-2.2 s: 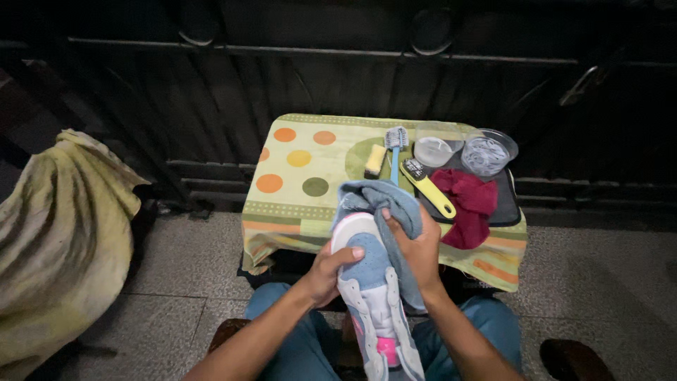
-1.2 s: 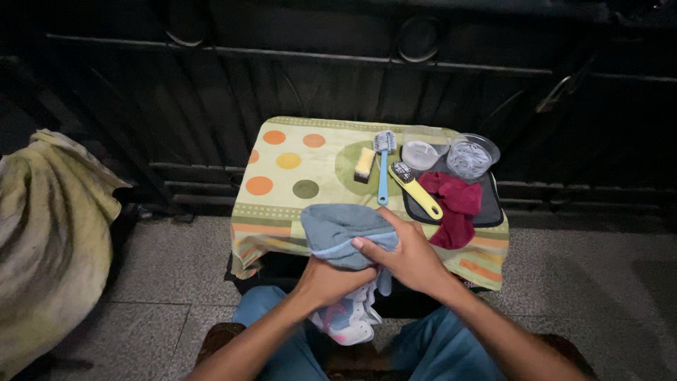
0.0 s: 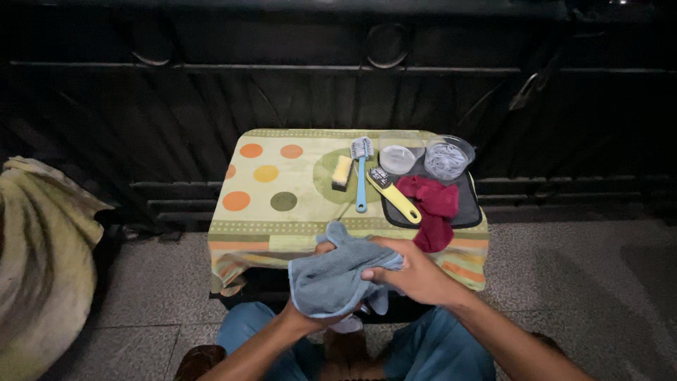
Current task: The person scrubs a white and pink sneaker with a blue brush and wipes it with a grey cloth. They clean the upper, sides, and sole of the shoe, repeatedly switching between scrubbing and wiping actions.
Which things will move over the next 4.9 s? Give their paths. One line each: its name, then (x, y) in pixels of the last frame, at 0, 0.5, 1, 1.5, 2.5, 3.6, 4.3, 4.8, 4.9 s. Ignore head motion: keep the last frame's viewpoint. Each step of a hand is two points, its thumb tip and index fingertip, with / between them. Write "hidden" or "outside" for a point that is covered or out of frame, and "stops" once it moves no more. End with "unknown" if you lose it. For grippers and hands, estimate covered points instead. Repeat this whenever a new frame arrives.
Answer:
white and pink sneaker: (345, 322) (345, 303) (346, 282) (345, 283) (324, 271) (319, 262) (324, 263) (339, 277) (341, 283)
grey cloth: (336, 275) (341, 267) (369, 235) (362, 240) (279, 198) stops
blue and yellow scrub brush: (394, 195) (394, 195) (394, 195) (394, 195) (394, 195) (391, 186) (403, 152) (427, 114) (420, 146)
left hand: (360, 294)/(358, 266) (361, 295)/(368, 264) (362, 291)/(336, 248) (362, 293)/(342, 247) (264, 222)/(271, 216) (299, 225)/(318, 220) (296, 233)/(321, 225) (316, 238)/(338, 245) (318, 241)/(342, 247)
right hand: (362, 272)/(353, 254) (357, 287)/(352, 240) (395, 240)/(378, 229) (375, 235)/(373, 225) (356, 278)/(366, 239) (397, 202)/(403, 189) (403, 155)/(409, 149) (427, 130)/(441, 108) (422, 157)/(431, 140)

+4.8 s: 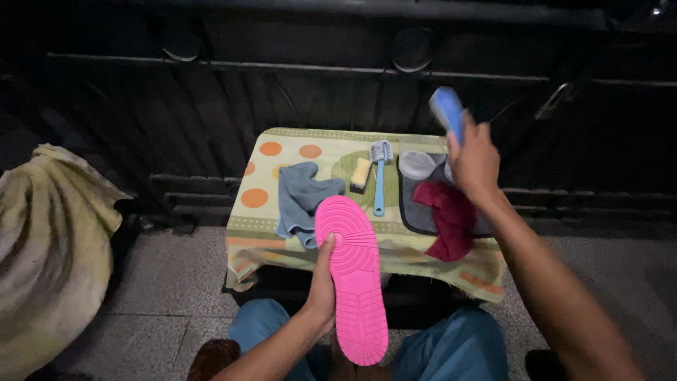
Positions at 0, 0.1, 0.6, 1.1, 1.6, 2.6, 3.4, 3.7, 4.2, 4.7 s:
white and pink sneaker: (355, 278) (357, 284) (353, 298) (357, 307) (348, 294) (337, 289) (345, 291) (346, 293) (341, 289) (341, 296)
blue and yellow scrub brush: (452, 119) (442, 151) (386, 251) (376, 283) (382, 270) (384, 269) (371, 292) (376, 285) (374, 291) (387, 276)
left hand: (334, 238)/(355, 246) (336, 241)/(360, 249) (328, 244)/(363, 247) (333, 247)/(359, 251) (315, 249)/(334, 253) (308, 235)/(327, 248) (315, 247)/(331, 244) (319, 252)/(330, 257) (308, 243)/(324, 245) (321, 238)/(339, 242)
right hand: (450, 135)/(465, 113) (443, 162)/(453, 145) (388, 269)/(384, 233) (371, 304)/(363, 273) (373, 285)/(373, 253) (375, 285)/(374, 255) (361, 311)/(359, 278) (364, 302)/(369, 274) (364, 312)/(360, 278) (378, 298)/(376, 265)

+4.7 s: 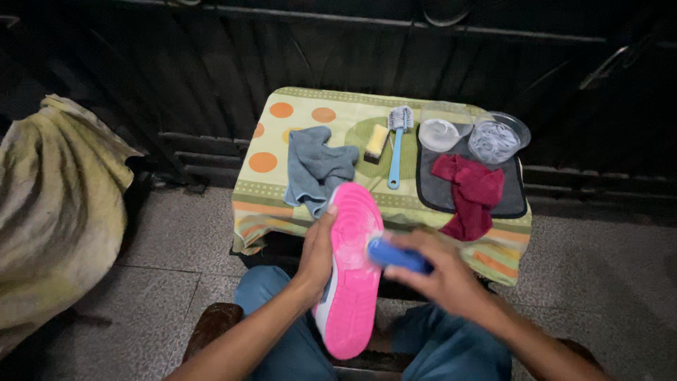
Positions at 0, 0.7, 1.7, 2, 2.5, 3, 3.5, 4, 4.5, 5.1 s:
white and pink sneaker: (350, 272) (350, 304) (359, 290) (365, 292) (366, 292) (361, 294) (344, 301) (344, 302) (349, 306) (351, 306)
blue and yellow scrub brush: (401, 257) (391, 280) (404, 245) (399, 250) (405, 242) (417, 233) (425, 259) (425, 257) (426, 238) (426, 247)
left hand: (332, 210)/(351, 216) (366, 227)/(390, 250) (347, 226)/(366, 238) (349, 231)/(361, 251) (348, 233)/(360, 250) (358, 226)/(376, 250) (379, 231)/(388, 256) (380, 226)/(393, 256) (381, 225)/(391, 256) (376, 231)/(386, 258)
right hand: (388, 277)/(389, 243) (383, 302)/(371, 262) (391, 260)/(398, 226) (385, 265)/(392, 224) (388, 255)/(399, 223) (404, 246)/(407, 212) (420, 282)/(405, 246) (417, 282)/(405, 240) (414, 256)/(409, 211) (408, 269)/(401, 228)

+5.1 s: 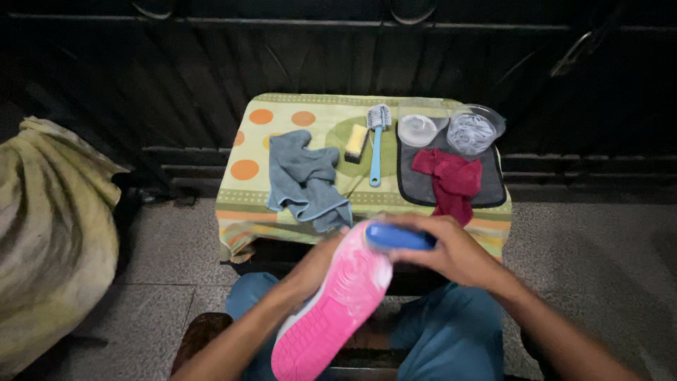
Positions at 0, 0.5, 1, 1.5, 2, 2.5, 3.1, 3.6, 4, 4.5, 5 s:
white and pink sneaker: (334, 303) (345, 295) (344, 295) (341, 296) (340, 296) (337, 289) (338, 281) (334, 280) (326, 271) (335, 277) (341, 286)
blue and yellow scrub brush: (402, 238) (381, 252) (386, 251) (386, 250) (397, 221) (386, 248) (400, 229) (397, 226) (378, 266) (388, 237) (370, 273)
left hand: (354, 227)/(368, 252) (340, 232)/(350, 253) (347, 233)/(350, 249) (347, 231)/(350, 246) (344, 224)/(353, 237) (337, 228)/(346, 237) (345, 229)/(343, 231) (329, 204)/(351, 232) (314, 204)/(337, 219) (312, 208)/(346, 215) (314, 217)/(346, 229)
right hand: (385, 261)/(377, 221) (369, 271)/(365, 234) (376, 270)/(368, 233) (376, 270)/(372, 234) (385, 237)/(387, 199) (374, 267)/(372, 231) (388, 232)/(388, 201) (388, 243)/(390, 201) (369, 288)/(364, 251) (377, 257)/(375, 218) (360, 299)/(349, 257)

